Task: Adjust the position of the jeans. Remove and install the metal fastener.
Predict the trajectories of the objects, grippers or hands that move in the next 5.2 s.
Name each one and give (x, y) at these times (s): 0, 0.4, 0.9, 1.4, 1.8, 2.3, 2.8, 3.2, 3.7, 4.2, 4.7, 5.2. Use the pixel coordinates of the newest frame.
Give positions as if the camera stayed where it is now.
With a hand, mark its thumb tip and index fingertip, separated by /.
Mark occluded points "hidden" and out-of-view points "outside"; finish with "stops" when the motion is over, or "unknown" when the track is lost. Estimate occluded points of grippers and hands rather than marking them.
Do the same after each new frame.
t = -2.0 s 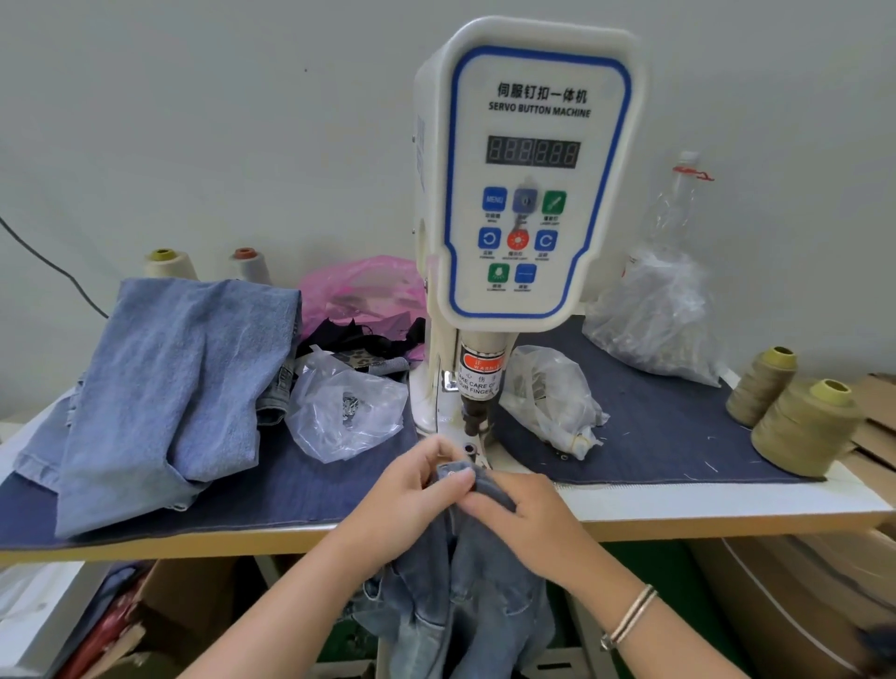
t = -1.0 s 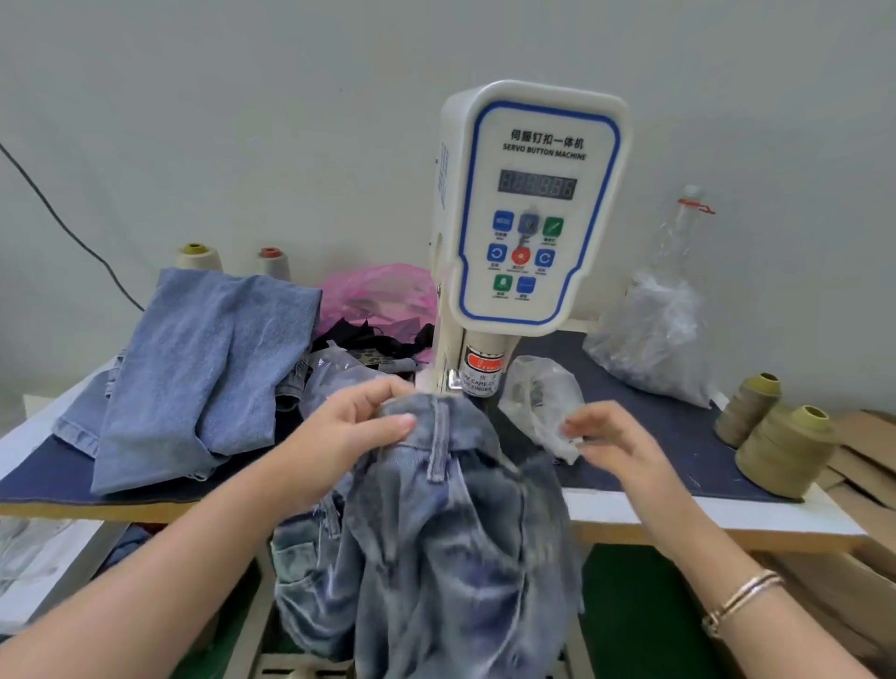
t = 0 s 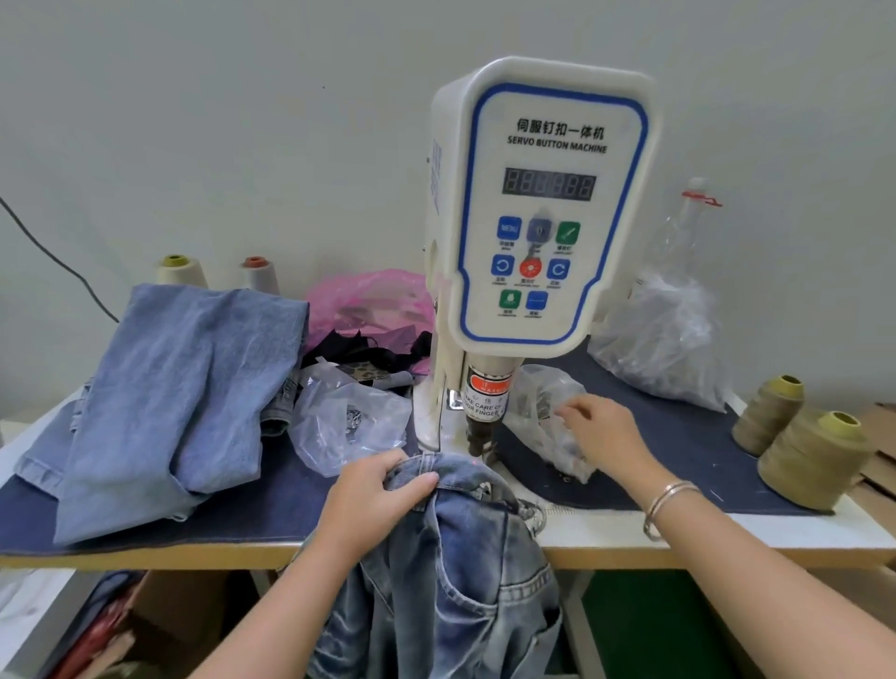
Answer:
faded blue cargo jeans: (448, 574) (449, 570) (438, 597) (430, 611) (434, 622) (436, 622) (431, 624) (417, 625) (420, 615) (408, 610) (415, 609) (428, 608)
left hand: (430, 477)/(399, 492) (431, 476)/(390, 499) (447, 507)/(394, 510) (446, 499)/(397, 505) (446, 498)/(396, 505) (446, 496)/(398, 501) (445, 496)/(404, 502) (455, 493)/(406, 509) (427, 508)/(416, 515) (422, 512)/(391, 518) (430, 516)/(396, 522) (449, 502)/(397, 504)
right hand: (565, 407)/(558, 418) (541, 450)/(540, 435) (545, 442)/(546, 427) (547, 406)/(548, 421) (491, 443)/(480, 455) (474, 454)/(467, 465) (476, 447)/(465, 455) (470, 470)/(453, 458) (367, 412)/(368, 415) (362, 413)/(357, 406) (358, 394)/(357, 409) (492, 465)/(483, 470)

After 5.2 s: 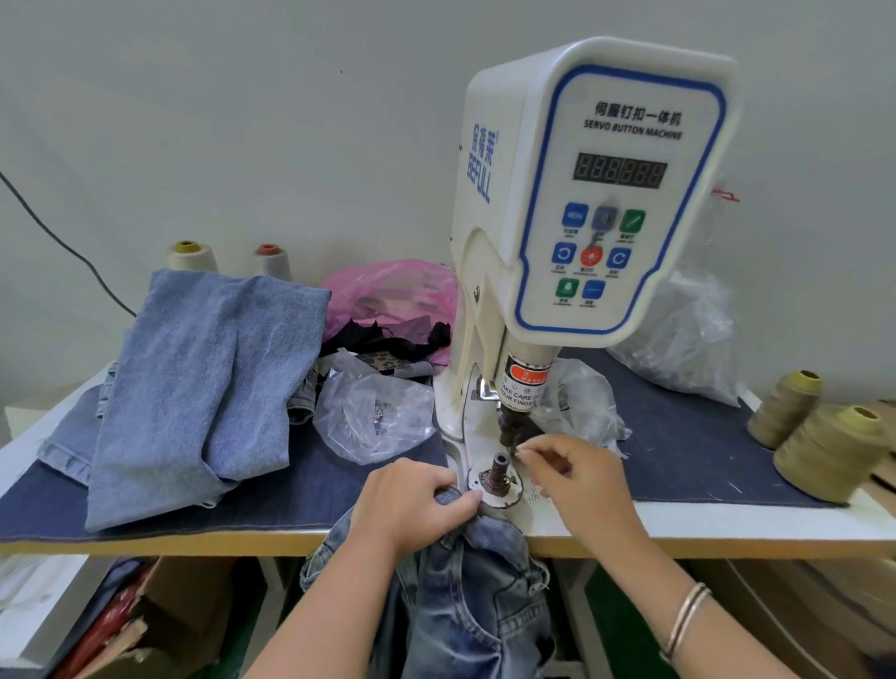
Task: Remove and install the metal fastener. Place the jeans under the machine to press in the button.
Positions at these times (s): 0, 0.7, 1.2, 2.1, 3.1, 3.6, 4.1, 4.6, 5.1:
faded blue cargo jeans: (459, 595) (454, 591) (476, 560) (482, 552) (477, 559) (469, 591) (467, 579) stops
left hand: (479, 491)/(423, 493) (472, 465)/(430, 489) (496, 451)/(455, 469) (495, 436)/(483, 456) (485, 446)/(484, 462) (464, 479)/(441, 499) (463, 477)/(432, 494) stops
right hand: (521, 455)/(514, 460) (507, 488)/(501, 471) (533, 468)/(509, 476) (522, 434)/(504, 446) (518, 437)/(502, 447) (583, 410)/(572, 426) (555, 410)/(557, 418) (563, 412)/(561, 422) (554, 425)/(556, 418)

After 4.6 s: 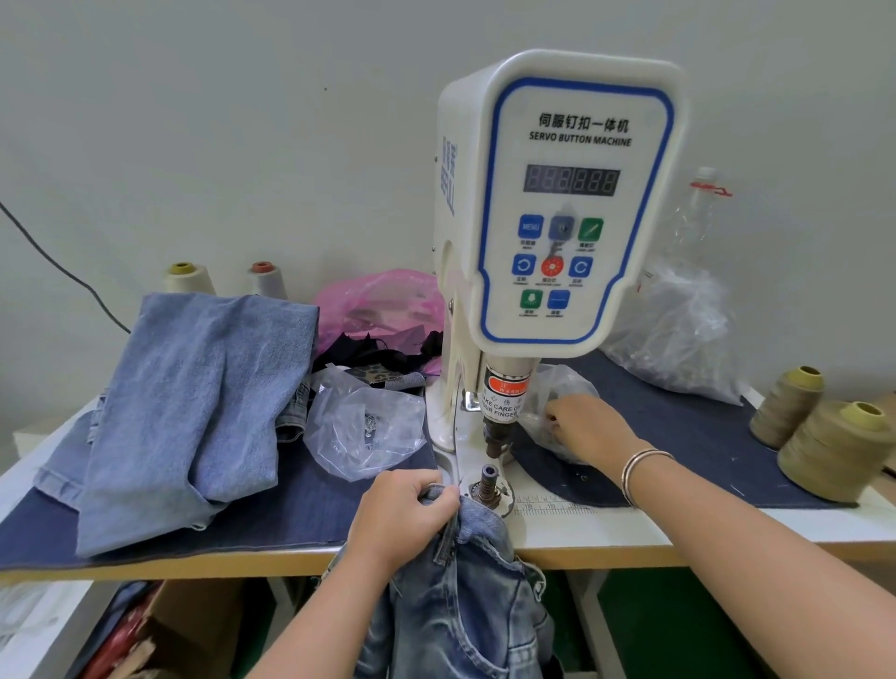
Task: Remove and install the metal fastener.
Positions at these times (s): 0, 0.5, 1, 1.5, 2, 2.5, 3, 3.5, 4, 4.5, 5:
faded blue cargo jeans: (455, 599) (456, 594) (461, 597) (461, 597) (458, 605) (451, 607) (442, 618) (430, 604) (429, 609) (432, 604) (430, 600)
left hand: (454, 490)/(423, 511) (454, 489)/(420, 510) (453, 487)/(420, 508) (453, 487)/(422, 509) (453, 487)/(424, 512) (454, 486)/(424, 511) (433, 503)/(431, 515) (433, 494)/(432, 499) (431, 492)/(430, 499) (434, 493)/(436, 503) (436, 489)/(442, 496)
right hand: (558, 419)/(556, 429) (548, 433)/(550, 425) (552, 395)/(556, 408) (505, 436)/(505, 466) (495, 448)/(486, 467) (498, 444)/(481, 460) (417, 449)/(395, 459) (380, 422)/(376, 417) (385, 419)/(378, 414) (377, 415)/(371, 414) (371, 440)/(364, 438)

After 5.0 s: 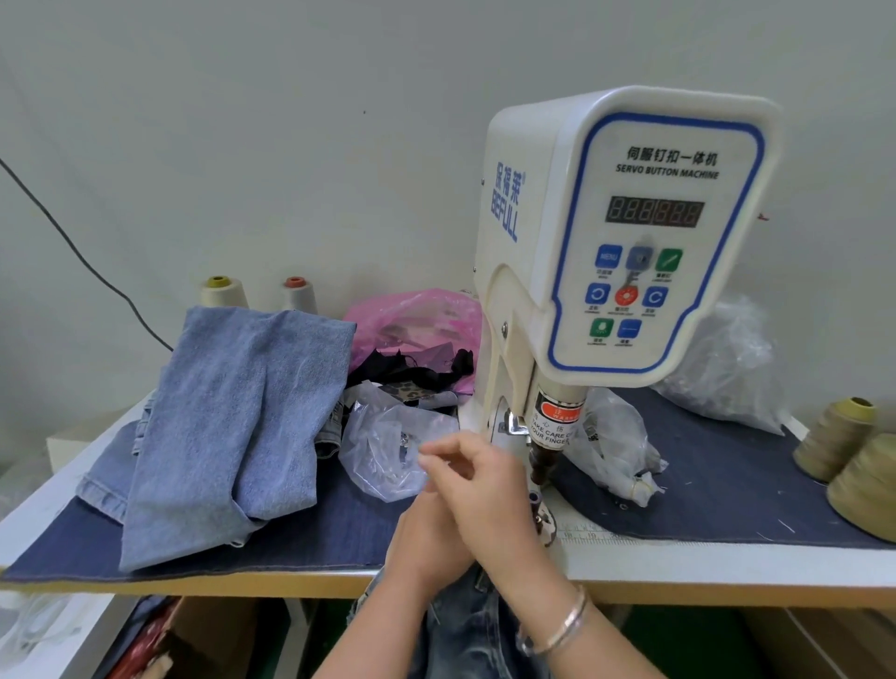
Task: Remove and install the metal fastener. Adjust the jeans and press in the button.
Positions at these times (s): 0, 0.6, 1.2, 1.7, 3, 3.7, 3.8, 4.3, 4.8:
faded blue cargo jeans: (469, 630) (493, 625) (489, 612) (488, 582) (501, 573) (505, 566) (503, 563) (502, 568) (502, 585)
left hand: (474, 513)/(480, 521) (494, 510)/(461, 530) (495, 487)/(455, 517) (516, 443)/(455, 458) (474, 457)/(476, 443) (475, 426)/(479, 424) (473, 424)/(477, 424) (486, 477)/(465, 440) (480, 476)/(462, 445)
right hand: (416, 462)/(411, 460) (531, 493)/(526, 492) (534, 548)/(533, 512) (546, 554)/(526, 541) (537, 500)/(525, 450) (540, 509)/(558, 489) (542, 501)/(564, 473) (531, 474)/(533, 449) (532, 476)/(544, 459)

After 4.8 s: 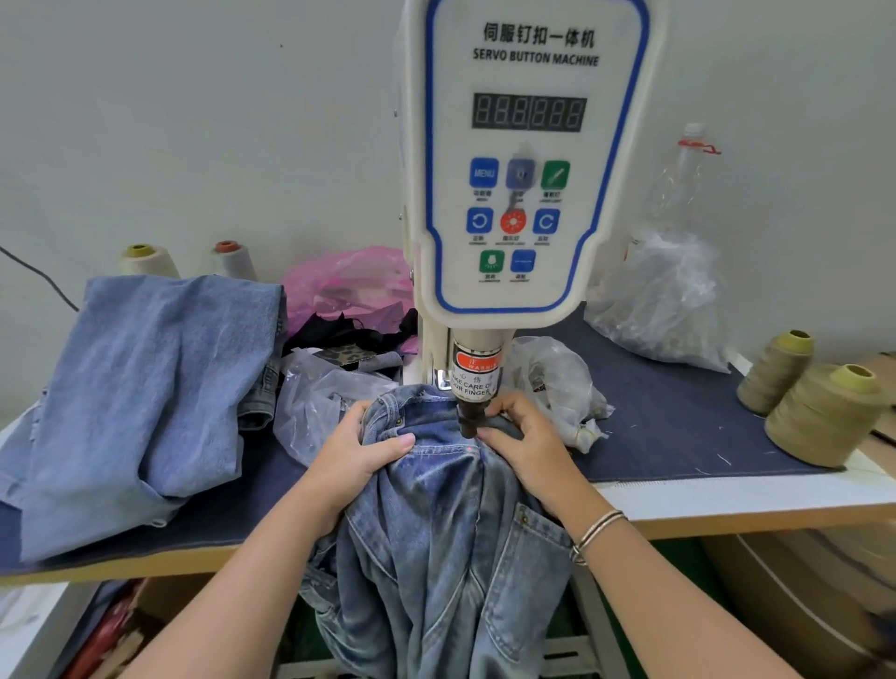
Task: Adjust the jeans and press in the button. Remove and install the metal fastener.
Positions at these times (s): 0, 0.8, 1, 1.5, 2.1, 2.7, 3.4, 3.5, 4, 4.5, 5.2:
faded blue cargo jeans: (441, 539) (446, 539) (450, 548) (445, 595) (435, 588) (437, 589) (436, 594) (435, 594) (434, 600) stops
small metal rivet cap: hidden (471, 455) (473, 519) hidden hidden hidden hidden hidden hidden hidden hidden
small metal rivet cap: hidden hidden hidden hidden hidden hidden hidden (541, 378) (474, 436) stops
left hand: (417, 434)/(400, 404) (411, 414)/(405, 400) (403, 414)/(422, 421) (447, 507)/(406, 513) stops
right hand: (473, 431)/(482, 412) (476, 431)/(486, 417) (487, 442)/(494, 435) (564, 383)/(551, 399) (542, 403)/(555, 396) (542, 397)/(545, 394) (537, 380)/(534, 386) (543, 373)/(542, 379) (468, 442)/(467, 448) (471, 444)/(456, 441) (466, 445)/(449, 443)

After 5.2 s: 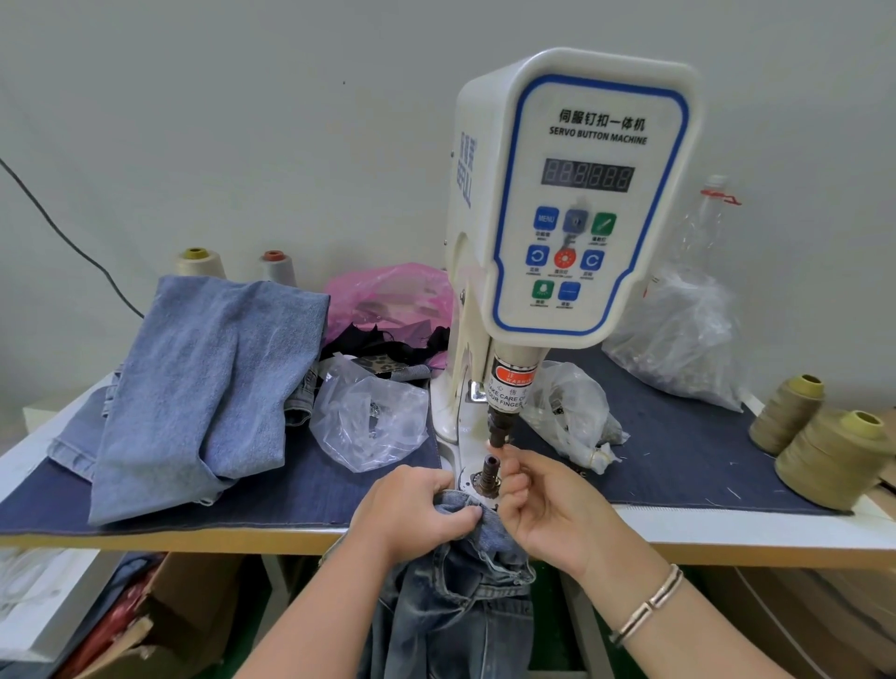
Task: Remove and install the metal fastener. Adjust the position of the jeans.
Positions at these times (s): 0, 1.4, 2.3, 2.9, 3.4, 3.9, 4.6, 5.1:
faded blue cargo jeans: (455, 599) (437, 619) (440, 615) (451, 601) (453, 601) (433, 559) (481, 598) (471, 562)
left hand: (477, 512)/(430, 508) (449, 510)/(447, 504) (469, 520)/(451, 513) (476, 513)/(429, 508) (476, 511)/(426, 507) (450, 409)/(438, 439) (496, 569)/(500, 521) (472, 468)/(460, 487)
right hand: (495, 453)/(478, 451) (375, 425)/(371, 423) (383, 404)/(376, 415) (488, 452)/(513, 471) (486, 450)/(516, 456) (455, 569)/(445, 533) (537, 505)/(536, 520) (513, 450)/(506, 463)

